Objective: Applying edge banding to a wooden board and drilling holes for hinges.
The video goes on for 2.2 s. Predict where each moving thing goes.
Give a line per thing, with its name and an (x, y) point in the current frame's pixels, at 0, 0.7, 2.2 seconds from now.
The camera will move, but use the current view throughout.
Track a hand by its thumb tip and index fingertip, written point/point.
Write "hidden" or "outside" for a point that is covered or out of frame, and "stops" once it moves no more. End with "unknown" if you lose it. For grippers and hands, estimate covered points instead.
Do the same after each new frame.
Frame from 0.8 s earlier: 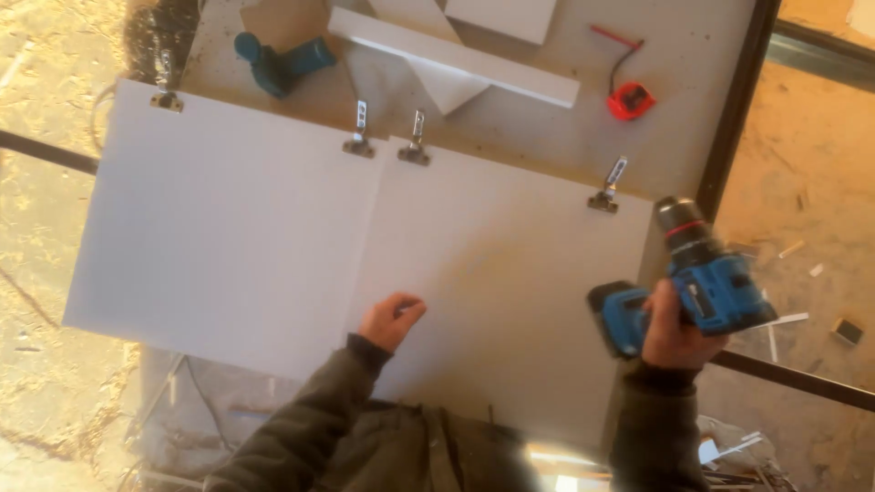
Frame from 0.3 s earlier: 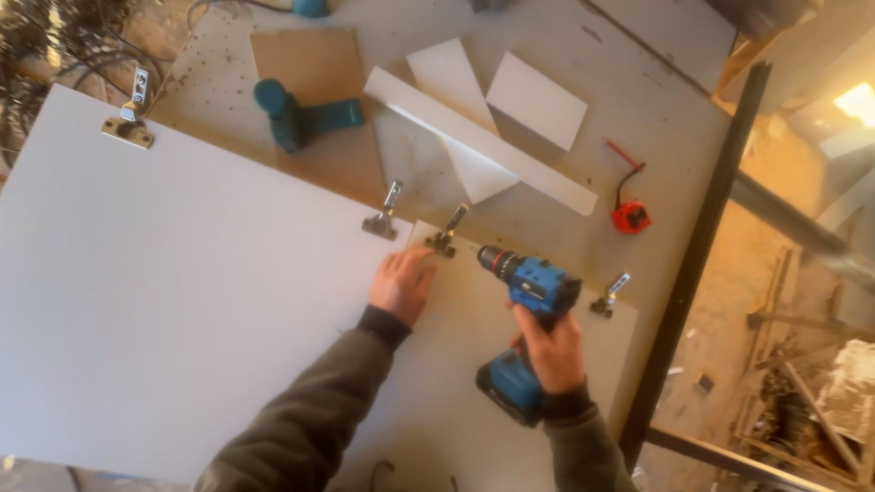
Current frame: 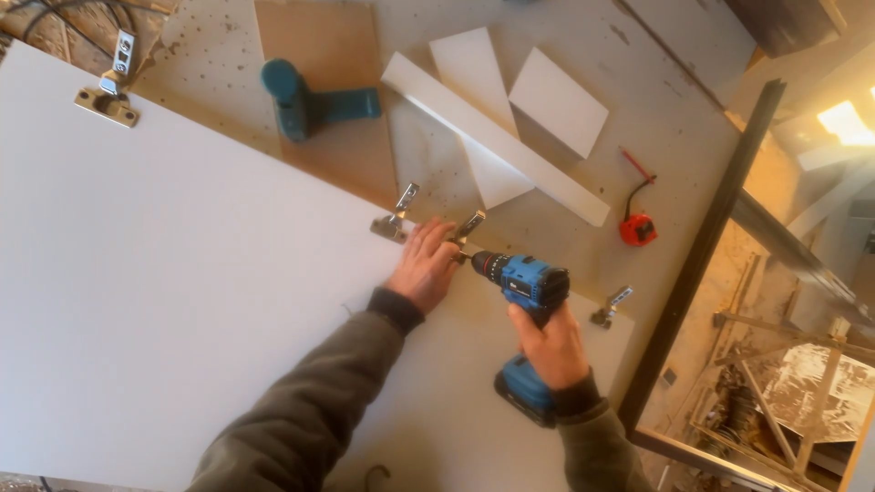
blue cordless drill: (530, 309) (520, 294) (572, 328)
left hand: (455, 262)/(454, 255) (452, 261)/(463, 249) (482, 250)/(493, 237)
right hand: (513, 310)/(522, 288) (505, 293)/(519, 263) (551, 326)/(562, 307)

